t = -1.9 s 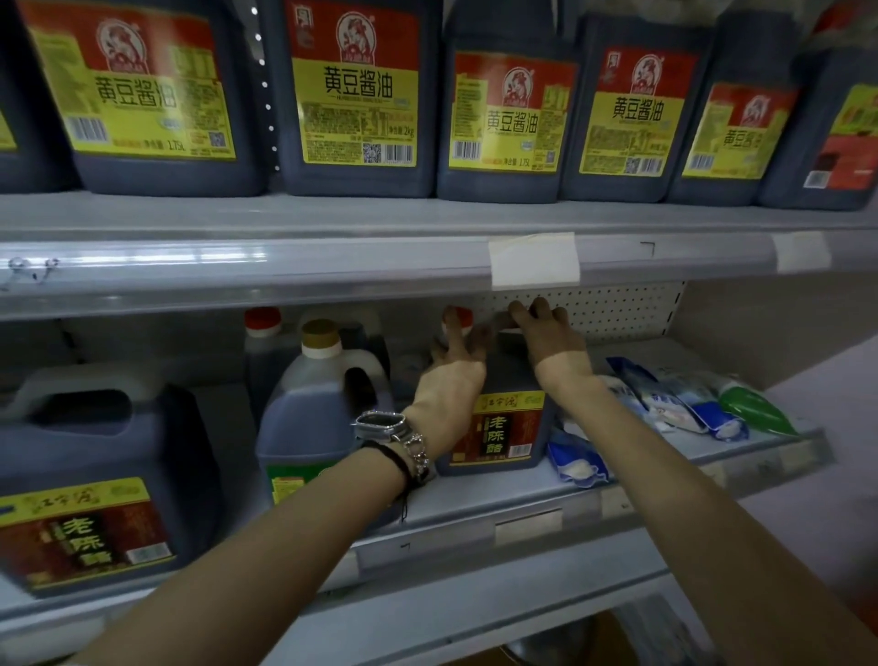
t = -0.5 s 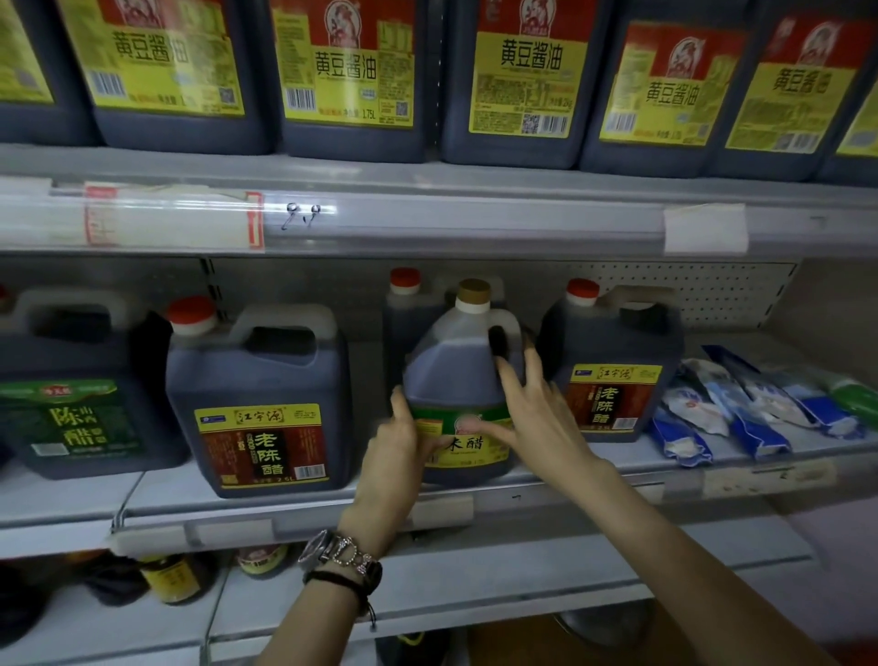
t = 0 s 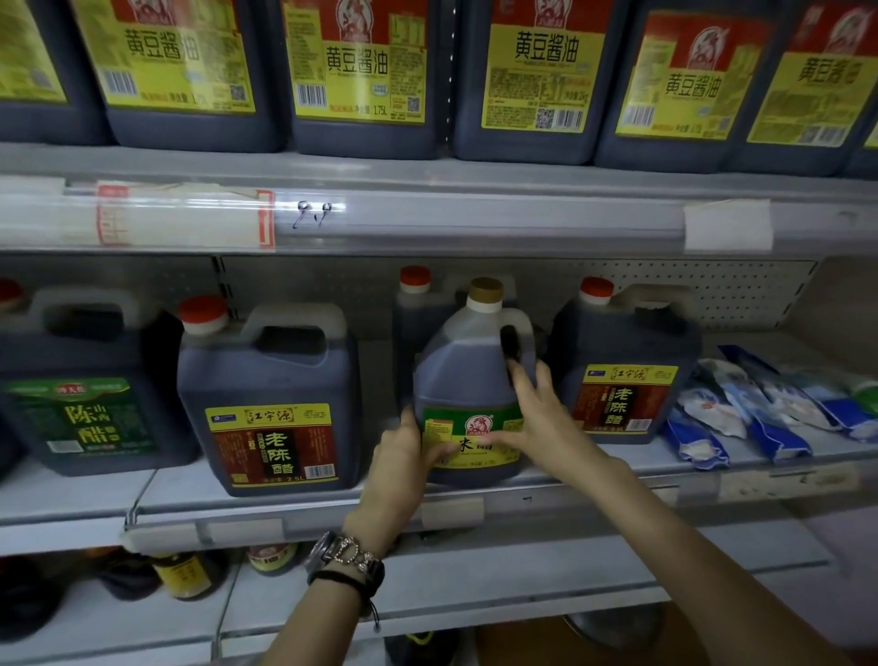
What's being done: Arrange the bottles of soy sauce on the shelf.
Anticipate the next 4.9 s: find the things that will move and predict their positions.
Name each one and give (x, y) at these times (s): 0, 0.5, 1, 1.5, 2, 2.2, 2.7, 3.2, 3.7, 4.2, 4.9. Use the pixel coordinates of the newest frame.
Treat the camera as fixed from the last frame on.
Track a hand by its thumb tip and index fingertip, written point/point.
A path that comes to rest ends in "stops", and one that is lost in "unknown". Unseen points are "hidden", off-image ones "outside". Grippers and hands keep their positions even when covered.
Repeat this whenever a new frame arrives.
gold-capped rice vinegar jug: (473, 391) (482, 391) (517, 385) (525, 399) stops
left hand: (457, 442)/(427, 421) (459, 452)/(432, 422) (491, 447)/(467, 416) (371, 430)/(369, 434) (227, 447)/(227, 455) (113, 466)/(124, 472) outside outside outside outside outside
right hand: (475, 436)/(499, 354) (464, 415)/(506, 326) (513, 405)/(553, 324) (458, 416)/(450, 388) (327, 430)/(318, 416) (206, 443)/(209, 432) (30, 457)/(31, 436) outside outside outside outside

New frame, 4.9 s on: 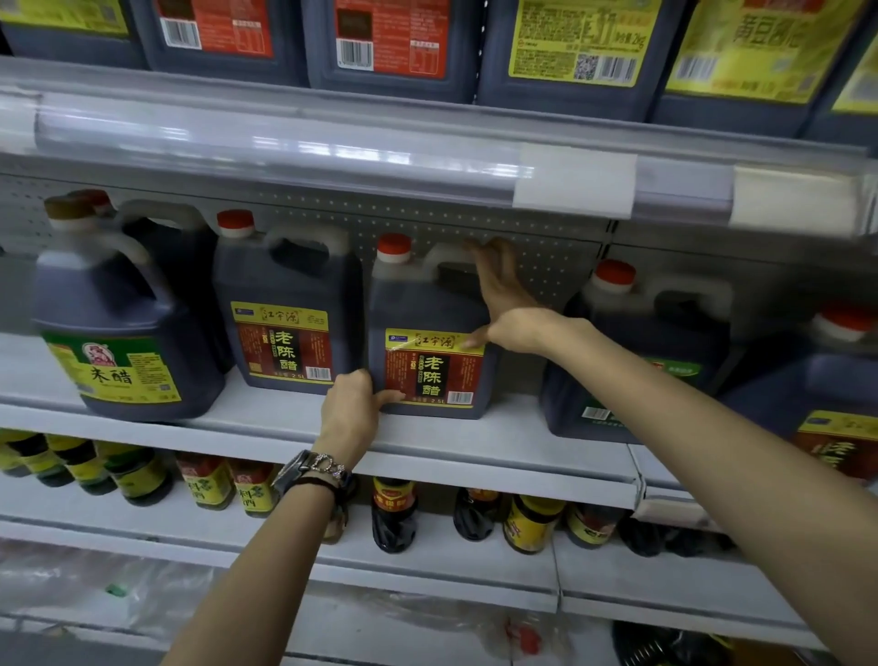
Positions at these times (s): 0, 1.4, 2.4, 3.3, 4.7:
red-label dark vinegar jug: (816, 405) (816, 405) (816, 405) (816, 405) (839, 414)
green-label dark vinegar jug: (638, 360) (626, 359) (595, 359) (557, 346) (525, 347)
left hand: (403, 390)/(375, 395) (597, 391)/(556, 336) (574, 359)/(542, 329) (575, 405)/(553, 348) (778, 457)/(753, 392)
right hand: (462, 343)/(461, 238) (653, 380)/(693, 264) (621, 377)/(712, 279) (592, 389)/(626, 321) (861, 470)/outside

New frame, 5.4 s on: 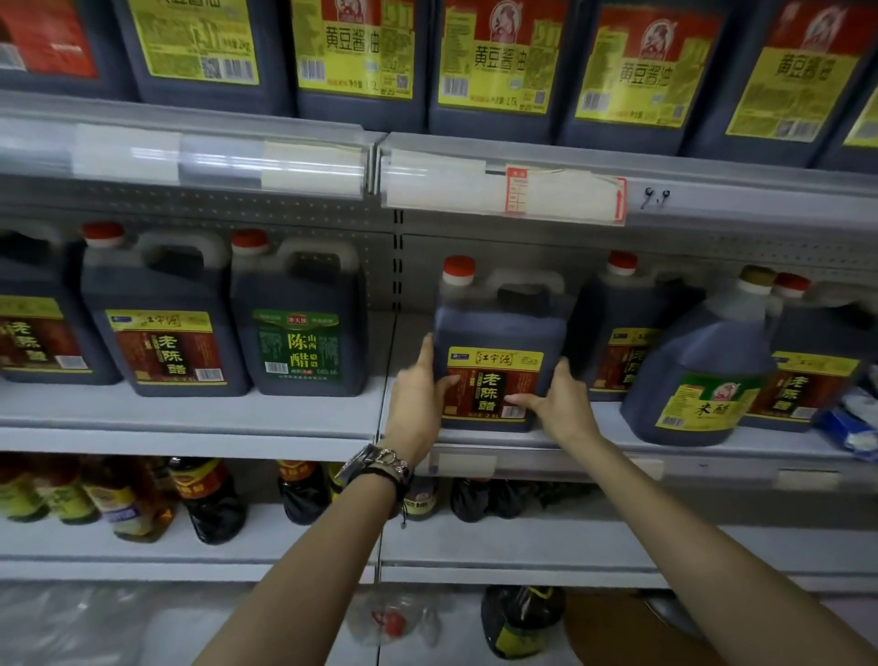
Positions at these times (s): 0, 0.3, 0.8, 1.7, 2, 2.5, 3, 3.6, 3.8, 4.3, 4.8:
gold-capped rice vinegar jug: (707, 368) (707, 368) (707, 368) (707, 368) (707, 368) (691, 367) (689, 366) (592, 366) (550, 359) (534, 346) (529, 333)
red-label dark vinegar jug: (497, 354) (457, 342) (424, 328) stops
left hand: (453, 374)/(435, 334) (412, 359)/(402, 352) (374, 348)/(366, 362) (485, 394)/(479, 403) (559, 390)/(550, 400) (676, 394)/(648, 353) (703, 416)/(645, 369) (599, 419)/(551, 365) (551, 414)/(513, 371) (511, 401)/(486, 404) (479, 388)/(475, 393)
right hand: (507, 398)/(545, 368) (471, 382)/(501, 356) (439, 368)/(461, 351) (561, 404)/(552, 403) (641, 402)/(636, 398) (710, 405)/(772, 373) (689, 409)/(737, 375) (603, 412)/(641, 372) (560, 406)/(596, 373) (541, 394)/(574, 364) (540, 378)/(570, 371)

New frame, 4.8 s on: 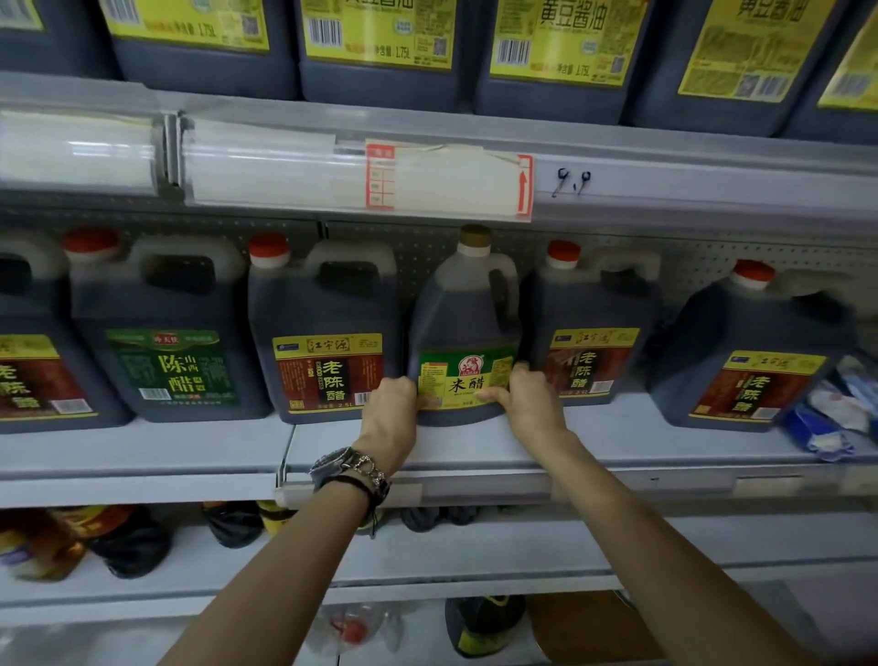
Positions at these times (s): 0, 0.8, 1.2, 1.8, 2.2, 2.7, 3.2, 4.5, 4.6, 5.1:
left hand: (409, 402)/(406, 407) (540, 408)/(529, 388) (561, 408)/(514, 372) (546, 430)/(509, 377) (549, 435)/(513, 376) (510, 433)/(499, 433) (284, 441)/(283, 444) outside outside outside
right hand: (476, 389)/(512, 378) (594, 368)/(627, 376) (595, 368)/(618, 351) (611, 394)/(628, 367) (604, 405)/(638, 366) (600, 447)/(594, 414) (409, 470)/(402, 476) outside outside outside

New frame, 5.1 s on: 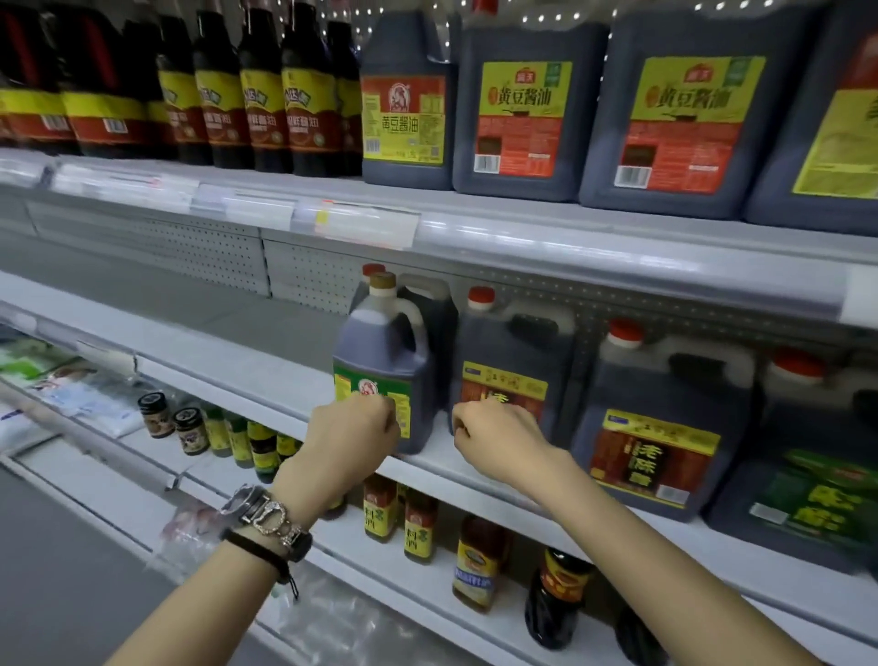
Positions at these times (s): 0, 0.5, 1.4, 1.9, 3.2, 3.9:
gold-capped rice vinegar jug: (383, 368) (382, 366) (384, 366) (356, 362) (294, 333) (297, 330)
left hand: (389, 404)/(384, 408) (363, 354)/(325, 350) (360, 379)/(363, 340) (326, 374)/(342, 337) (273, 366)/(270, 339) (276, 368)/(273, 335)
right hand: (464, 418)/(458, 423) (404, 405)/(430, 386) (371, 402)/(410, 384) (350, 400)/(391, 388) (300, 377)/(321, 386) (299, 376)/(327, 389)

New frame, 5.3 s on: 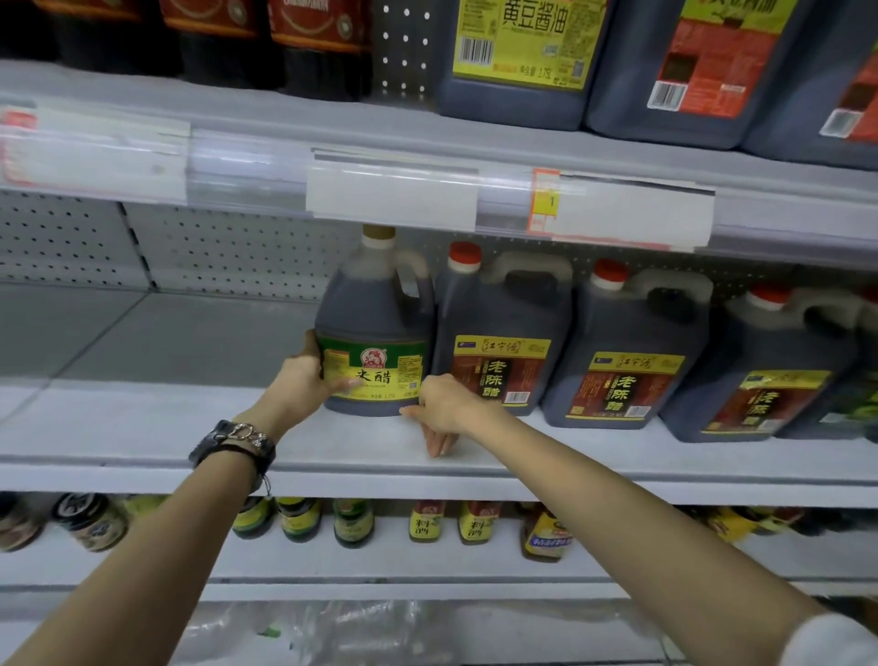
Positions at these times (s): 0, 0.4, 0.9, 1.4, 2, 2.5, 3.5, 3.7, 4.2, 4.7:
red-label dark vinegar jug: (628, 350) (628, 350) (628, 350) (631, 357) (647, 363) (668, 368) (657, 367) stops
red-label dark vinegar jug: (501, 336) (501, 336) (501, 336) (501, 336) (501, 336) (501, 336) (516, 346) (516, 346) (523, 351) (514, 352)
left hand: (357, 381)/(330, 339) (364, 376)/(340, 363) (441, 397)/(422, 393) (583, 411)/(563, 398) (592, 386)/(574, 393) (533, 404)/(523, 414) (453, 399)/(452, 379) (458, 394)/(454, 376) (354, 371)/(327, 408) (348, 361)/(333, 350)
right hand: (400, 407)/(426, 432) (457, 407)/(472, 435) (578, 437)/(582, 455) (707, 332)/(723, 283) (720, 302)/(692, 271) (621, 290)/(609, 250) (591, 287)/(564, 246) (586, 289)/(561, 248) (476, 289)/(484, 233) (406, 267)/(416, 259)

